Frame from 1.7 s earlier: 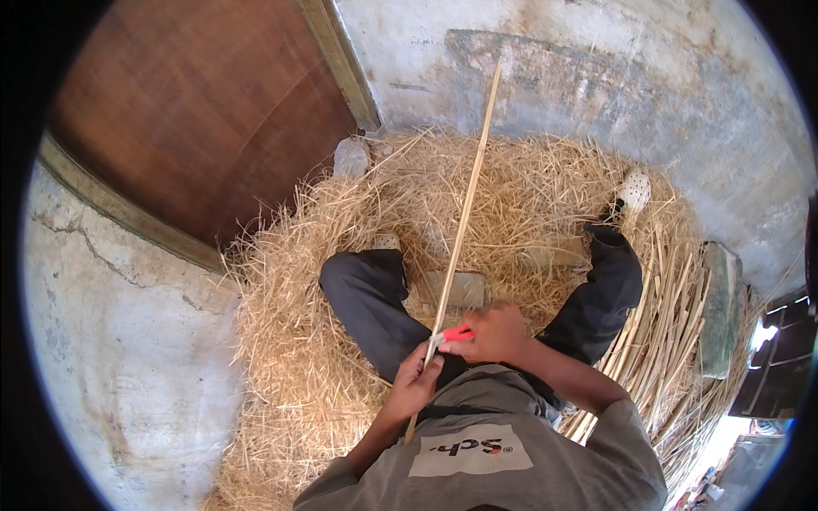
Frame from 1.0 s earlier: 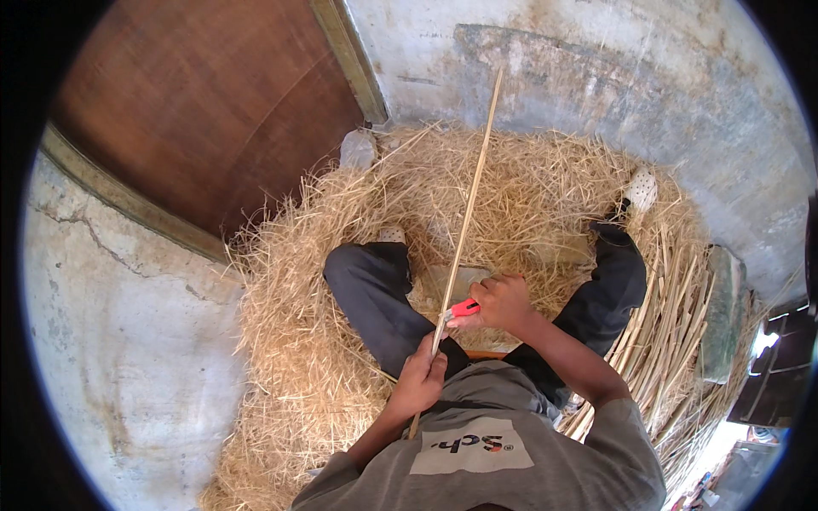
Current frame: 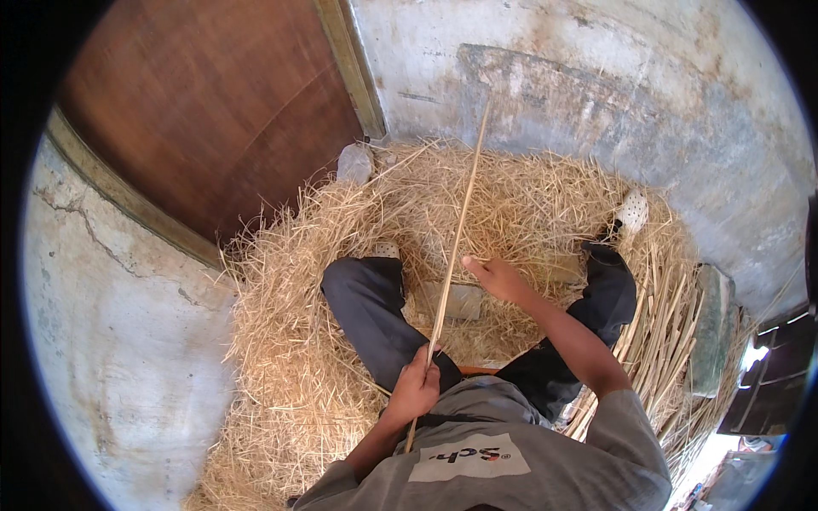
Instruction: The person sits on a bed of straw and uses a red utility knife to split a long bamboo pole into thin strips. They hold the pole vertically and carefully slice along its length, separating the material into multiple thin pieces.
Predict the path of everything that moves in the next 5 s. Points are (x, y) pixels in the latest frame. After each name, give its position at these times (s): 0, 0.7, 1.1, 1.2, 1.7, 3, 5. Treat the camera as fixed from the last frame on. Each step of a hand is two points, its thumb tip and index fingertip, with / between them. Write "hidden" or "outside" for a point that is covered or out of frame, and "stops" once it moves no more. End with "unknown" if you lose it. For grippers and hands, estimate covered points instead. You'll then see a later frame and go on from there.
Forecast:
long bamboo strip: (452, 263) (471, 274) (475, 269) (479, 276) (473, 272) (480, 264) (466, 277)
red utility knife: (478, 263) (485, 278) (494, 251) (513, 218) (511, 199) (523, 190) (483, 279)
left hand: (433, 367)/(436, 346) (445, 376)/(443, 345) (448, 373)/(448, 346) (448, 377)/(449, 354) (444, 378)/(446, 356) (437, 385)/(451, 364) (438, 372)/(436, 342)
right hand: (465, 265)/(486, 284) (475, 291)/(499, 280) (485, 257)/(508, 246) (500, 232)/(521, 225) (501, 202)/(521, 198) (515, 186)/(516, 170) (464, 297)/(492, 292)

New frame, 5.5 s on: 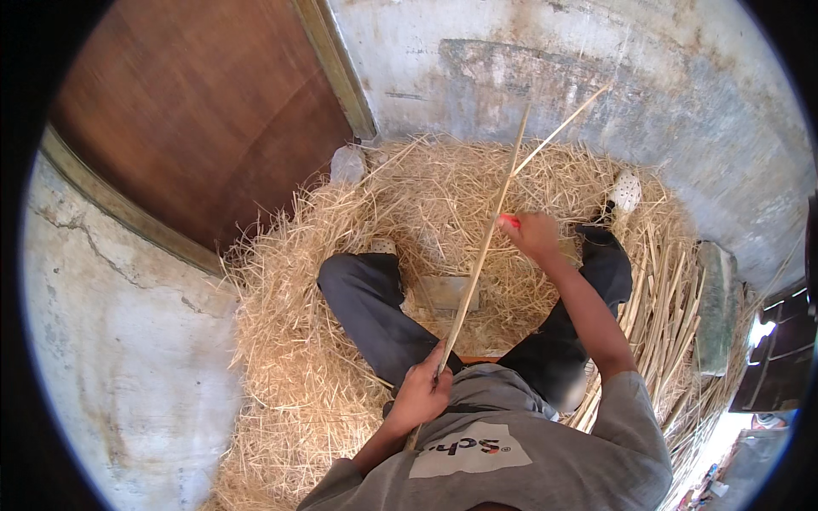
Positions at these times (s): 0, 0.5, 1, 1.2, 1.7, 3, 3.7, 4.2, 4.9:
long bamboo strip: (476, 273) (477, 268) (468, 258) (466, 260) (448, 256) (440, 255) (441, 267) (460, 267) (468, 271)
red utility knife: (510, 221) (529, 198) (471, 329) (469, 325) (455, 329) (455, 263) (466, 261) (476, 262) (494, 214)
left hand: (447, 373)/(445, 339) (442, 366)/(451, 336) (448, 352)/(461, 335) (450, 352)/(460, 332) (438, 353)/(450, 331) (438, 354)/(446, 326) (435, 358)/(446, 331) (445, 360)/(455, 336) (453, 354)/(465, 333)
right hand: (498, 222)/(518, 225) (519, 178)/(527, 211) (455, 339)/(485, 327) (453, 343)/(486, 324) (441, 346)/(475, 325) (441, 280)/(472, 256) (448, 260)/(474, 279) (469, 272)/(488, 263) (487, 214)/(506, 211)

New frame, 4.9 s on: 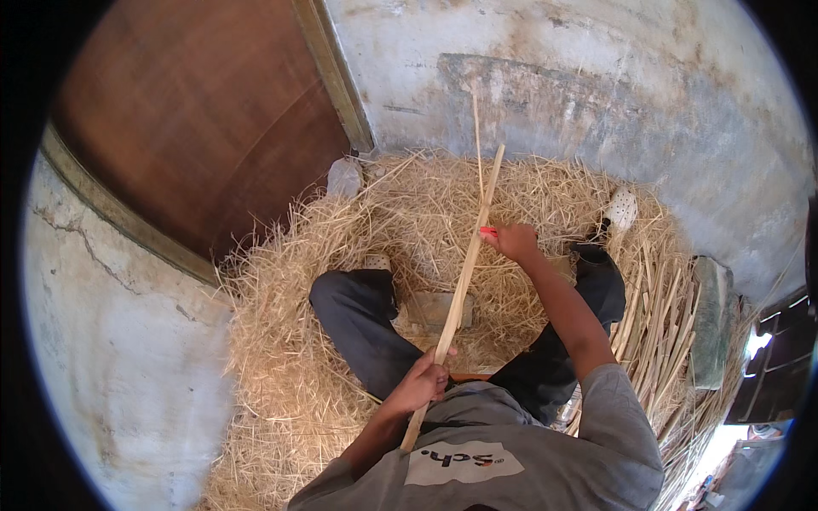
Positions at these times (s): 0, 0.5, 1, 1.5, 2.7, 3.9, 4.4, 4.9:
long bamboo strip: (461, 291) (467, 297) (464, 296) (472, 295) (455, 281) (467, 292) (494, 305) (464, 284)
red utility knife: (489, 233) (497, 237) (496, 243) (510, 234) (461, 335) (472, 318) (542, 230) (458, 348)
left hand: (444, 373)/(457, 352) (446, 374)/(458, 358) (434, 390)/(446, 369) (438, 385)/(449, 367) (441, 360)/(449, 342) (441, 385)/(442, 353) (449, 396)/(460, 366) (443, 376)/(455, 356)
right hand: (483, 233)/(502, 230) (489, 238)/(503, 238) (487, 245)/(504, 248) (500, 232)/(513, 245) (446, 348)/(471, 336) (462, 318)/(480, 308) (529, 223)/(544, 244) (443, 365)/(476, 349)

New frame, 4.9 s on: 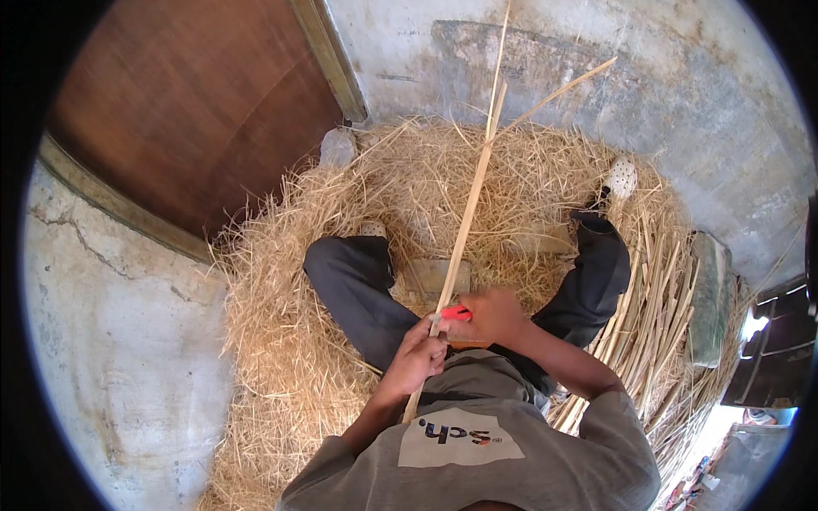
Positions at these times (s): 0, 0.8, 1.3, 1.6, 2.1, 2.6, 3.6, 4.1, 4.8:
long bamboo strip: (460, 245) (455, 253) (482, 269) (473, 247) (460, 252) (460, 245) (479, 257) (487, 254) (492, 223)
red utility knife: (456, 313) (468, 267) (536, 182) (493, 264) (480, 267) (466, 303) (516, 206) (530, 192) (524, 187)
left hand: (442, 342)/(453, 321) (435, 351)/(441, 321) (445, 362)/(456, 327) (445, 349)/(461, 317) (446, 350)/(457, 322) (439, 345)/(449, 310) (448, 359)/(446, 321) (446, 361)/(458, 322) (449, 346)/(473, 337)
right hand: (441, 331)/(474, 314) (451, 284)/(482, 274) (521, 173)/(540, 195) (475, 264)/(497, 271) (460, 292)/(491, 282) (449, 313)/(483, 299) (501, 201)/(522, 216) (523, 188)/(525, 214) (506, 181)/(504, 200)

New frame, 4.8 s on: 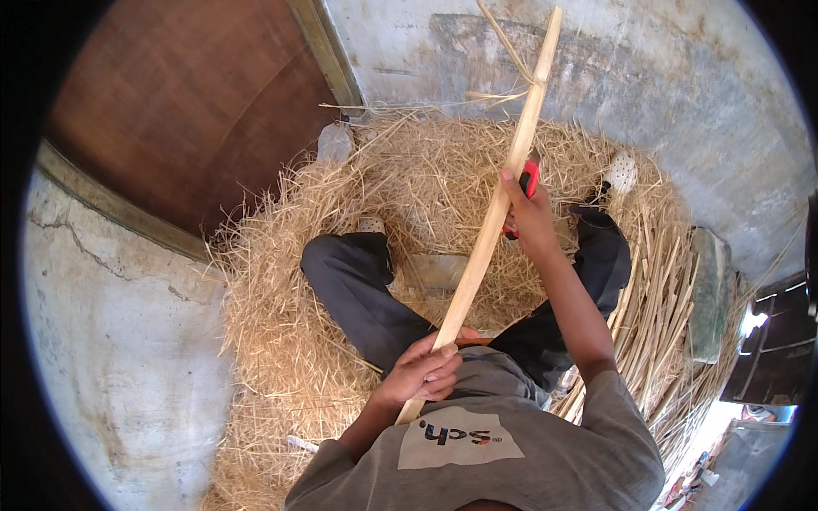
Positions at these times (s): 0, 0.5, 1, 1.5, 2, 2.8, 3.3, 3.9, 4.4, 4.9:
long bamboo strip: (495, 220) (481, 228) (477, 228) (487, 243) (468, 236) (453, 227) (474, 250) (482, 254) (468, 237) (469, 239)
red utility knife: (527, 183) (485, 267) (475, 299) (513, 213) (467, 304) (470, 247) (514, 179) (538, 166) (472, 303) (479, 284)
left hand: (451, 345)/(475, 335) (456, 345)/(471, 329) (451, 354)/(464, 335) (456, 371)/(469, 350) (443, 356)/(454, 334) (440, 361)/(451, 334) (439, 382)/(449, 360) (438, 381)/(452, 354) (439, 353)/(444, 319) (438, 358)/(443, 325)
right hand: (508, 176)/(507, 195) (462, 287)/(498, 279) (459, 316)/(497, 300) (492, 227)/(517, 231) (449, 323)/(486, 302) (452, 254)/(487, 244) (497, 180)/(525, 187) (527, 165)/(542, 196) (453, 324)/(487, 303) (460, 296)/(496, 283)

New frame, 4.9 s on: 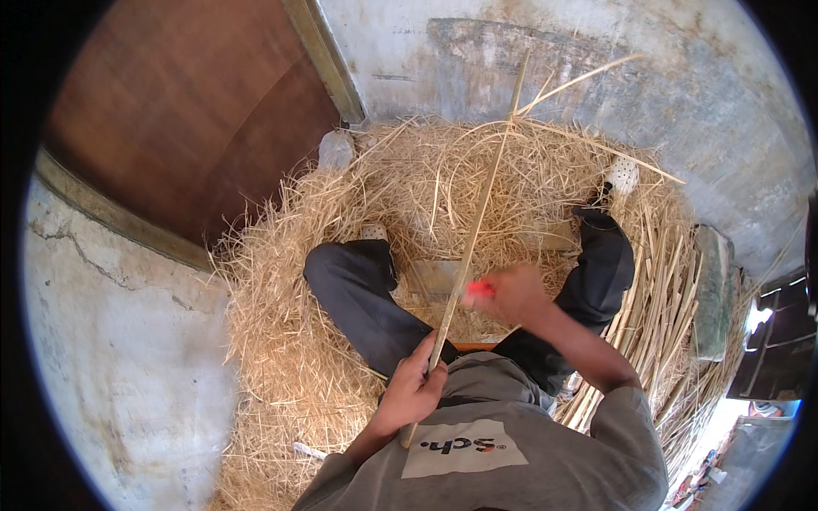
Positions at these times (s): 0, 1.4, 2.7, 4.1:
long bamboo strip: (470, 245) (500, 235) (471, 264) (481, 274)
red utility knife: (481, 290) (527, 200) (475, 327) (527, 184)
left hand: (441, 365)/(445, 332) (447, 357)/(468, 353) (465, 361)/(457, 358) (456, 377)/(454, 371)
right hand: (462, 303)/(498, 289) (516, 190)/(519, 215) (458, 348)/(494, 321) (515, 186)/(543, 197)

